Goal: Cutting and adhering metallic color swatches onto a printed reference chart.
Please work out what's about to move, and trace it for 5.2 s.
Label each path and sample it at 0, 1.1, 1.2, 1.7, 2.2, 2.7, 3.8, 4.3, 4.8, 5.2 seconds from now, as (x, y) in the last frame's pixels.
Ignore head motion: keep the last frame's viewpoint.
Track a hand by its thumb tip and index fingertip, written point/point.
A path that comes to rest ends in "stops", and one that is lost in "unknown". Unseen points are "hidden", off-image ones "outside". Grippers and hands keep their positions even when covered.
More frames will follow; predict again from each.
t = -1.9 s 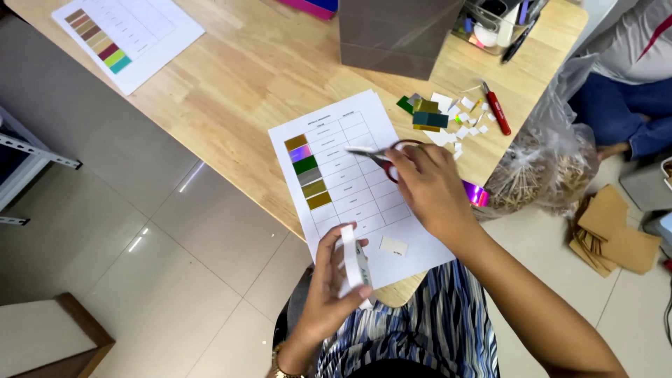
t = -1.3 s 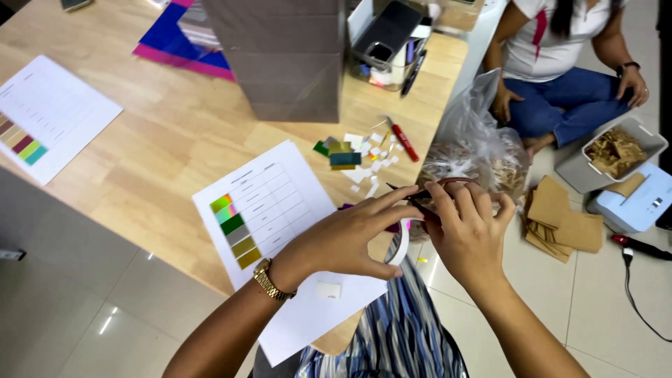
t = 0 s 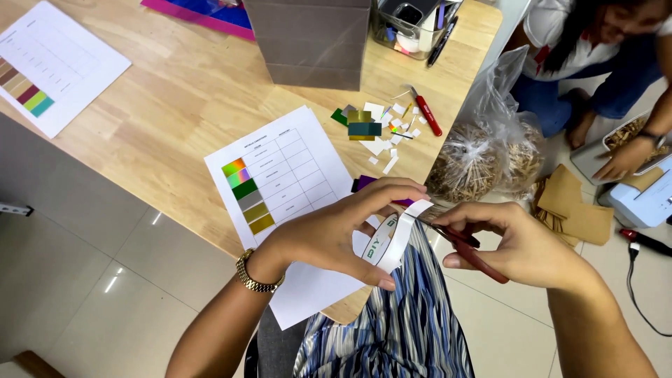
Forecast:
red-handled scissors: (454, 237) (364, 214) (361, 215) (357, 213) (362, 218) stops
roll of white double-sided tape: (388, 242) (304, 220) stops
small teal swatch with white back: (337, 261) (337, 261) (337, 261) (337, 261) (337, 261) (337, 261) (342, 258) (350, 277) (359, 295) (373, 305)
small piece of white tape: (418, 208) hidden hidden hidden (368, 269) (337, 263) hidden hidden hidden hidden
left hand: (394, 285)/(426, 199) (333, 249)/(315, 176) (339, 257)/(326, 188) (324, 269)/(337, 222) (337, 299)/(324, 265) (340, 307)/(327, 269) (346, 308)/(332, 272) (348, 312)/(332, 270) (347, 303)/(339, 276) (366, 315)/(372, 302)
right hand: (445, 266)/(430, 227) (365, 228)/(366, 216) (361, 224)/(356, 206) (342, 216)/(344, 220) (371, 273)/(373, 268) (345, 263)/(344, 267) (338, 278)/(330, 260) (349, 267)/(341, 251) (370, 303)/(360, 293) (381, 301)/(374, 297)

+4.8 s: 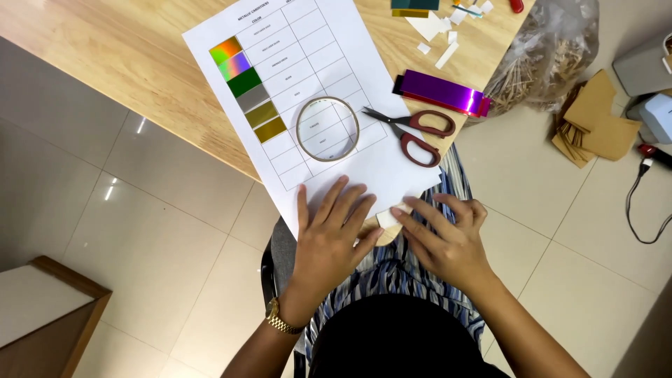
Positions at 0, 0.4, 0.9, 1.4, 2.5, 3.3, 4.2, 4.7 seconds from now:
small teal swatch with white back: (392, 216) (419, 231) (430, 197) (434, 191) (421, 168) (426, 171) (434, 192) (434, 186)
left hand: (383, 226)/(374, 197) (411, 241)/(417, 227) (425, 206)/(430, 201) (432, 206)/(432, 206) (417, 184)/(429, 180) (422, 188)/(432, 182) (437, 199)/(439, 190) (431, 202)/(438, 184)
right hand: (405, 225)/(395, 215) (432, 227)/(424, 223) (430, 200)/(435, 188) (440, 191)/(440, 185) (439, 171)/(435, 165) (438, 175)/(434, 170) (452, 191)/(456, 182) (454, 184)/(455, 180)

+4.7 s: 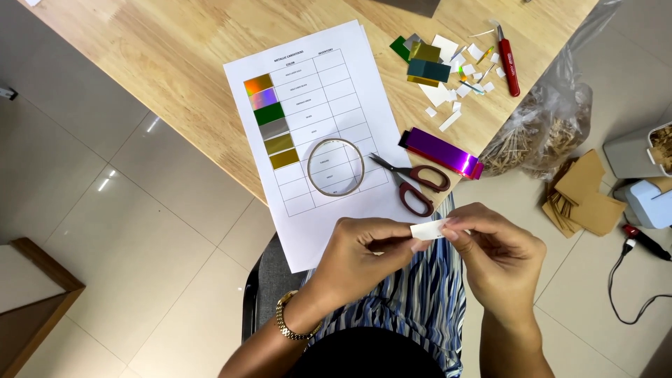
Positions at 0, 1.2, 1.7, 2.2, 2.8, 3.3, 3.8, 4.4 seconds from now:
roll of white double-sided tape: (336, 167) (336, 167) (336, 167) (336, 167) (335, 166) (314, 101) stops
small teal swatch with white back: (428, 229) (429, 232) (420, 224) (363, 207) (387, 189) (326, 185) (285, 171) (284, 171)
left hand: (424, 243)/(432, 228) (426, 249)/(428, 251) (412, 234)/(420, 233) (338, 201)/(349, 200) (350, 207)/(305, 124) (328, 134)/(281, 65) (268, 177)/(265, 172) (263, 177)/(269, 173)
right hand: (446, 230)/(447, 227) (441, 240)/(437, 236) (434, 223)/(436, 225) (456, 104)/(441, 97) (394, 200)/(395, 183) (331, 197)/(323, 175) (296, 175)/(285, 165) (294, 173)/(284, 165)

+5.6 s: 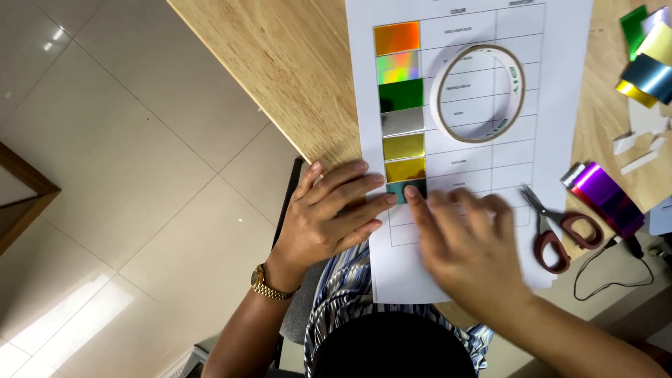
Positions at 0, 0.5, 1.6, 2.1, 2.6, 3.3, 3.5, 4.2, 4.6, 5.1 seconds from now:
red-handled scissors: (550, 217) (550, 217) (550, 217) (553, 224) (607, 285) (562, 374) (559, 373) (540, 347) (529, 332) (582, 314)
purple metallic strip with white back: (606, 198) (606, 199) (661, 296) (493, 256) (535, 283) (596, 332) (599, 333) (591, 315) (589, 314) (646, 290)
left hand: (379, 219)/(392, 199) (379, 215)/(398, 206) outside (478, 279)/(478, 259) (509, 314)/(502, 302) (567, 357)/(540, 351) (570, 355)/(541, 350) (556, 331)/(530, 329) (550, 321)/(523, 318) (545, 347)/(532, 332)
right hand: (427, 219)/(411, 189) (612, 216)/(634, 192) outside (583, 267)/(610, 251) (603, 297)/(615, 273) outside outside (532, 376)/outside (530, 361)/(517, 362) (545, 344)/(535, 336)

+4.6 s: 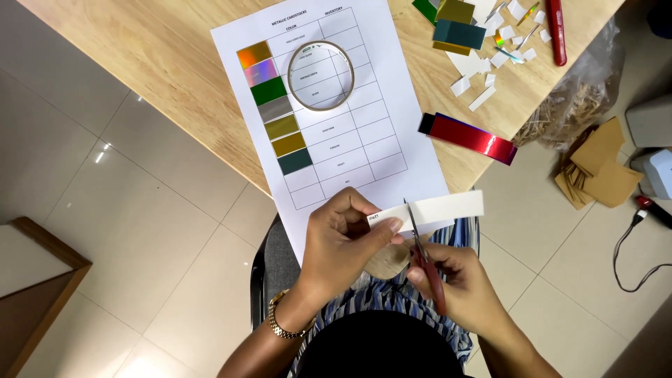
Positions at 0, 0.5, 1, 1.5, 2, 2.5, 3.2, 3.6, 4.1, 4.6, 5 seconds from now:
red-handled scissors: (421, 255) (485, 235) (479, 238) (485, 265) (544, 267) (564, 263) (390, 221) (341, 180) (341, 154) (344, 157) (347, 161)
purple metallic strip with white back: (430, 211) (476, 182) (477, 124) (479, 75) (480, 32) (469, 31) stops
small purple swatch with white back: hidden (410, 249) (431, 252) (423, 294) (466, 280) (486, 258) (349, 239) (287, 189) (292, 178) (302, 184) (302, 183)
left hand: (397, 222)/(372, 223) (413, 253)/(403, 243) (438, 252)/(439, 255) (479, 218)/(505, 190) (477, 67)/outside (492, 267)/(500, 262) (343, 266)/(328, 235) (279, 199)/(261, 176) (283, 182)/(262, 179) (331, 228)/(308, 190) (333, 229)/(309, 190)
right hand: (408, 271)/(415, 284) (430, 259)/(425, 257) (421, 256)/(418, 261) (424, 297)/(433, 298) (467, 283)/(470, 280) (476, 262)/(481, 260) (366, 229)/(366, 218) (357, 206)/(360, 202) stops

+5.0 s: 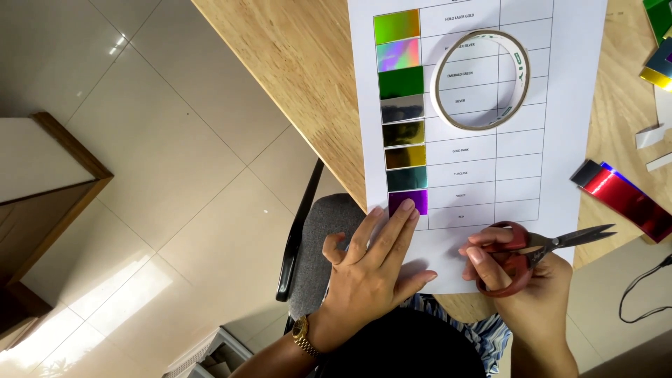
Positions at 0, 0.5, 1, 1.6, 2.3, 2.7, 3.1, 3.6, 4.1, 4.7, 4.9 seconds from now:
red-handled scissors: (540, 246) (536, 246) (552, 262) outside outside outside outside outside outside (565, 352) (542, 317)
small purple swatch with white back: (408, 203) (407, 211) (470, 262) (570, 342) outside outside outside outside outside (610, 345) (589, 309)
left hand: (438, 271)/(415, 214) (416, 254)/(398, 212) (382, 264)/(384, 273) (581, 373)/(562, 358) outside outside outside outside outside (613, 344)/(565, 356) (588, 307)/(544, 324)
right hand: (473, 245)/(473, 243) (471, 244)/(470, 244) (484, 264)/(485, 273) (585, 338)/(598, 344) outside outside outside outside outside (549, 375)/(544, 375) (517, 328)/(517, 345)

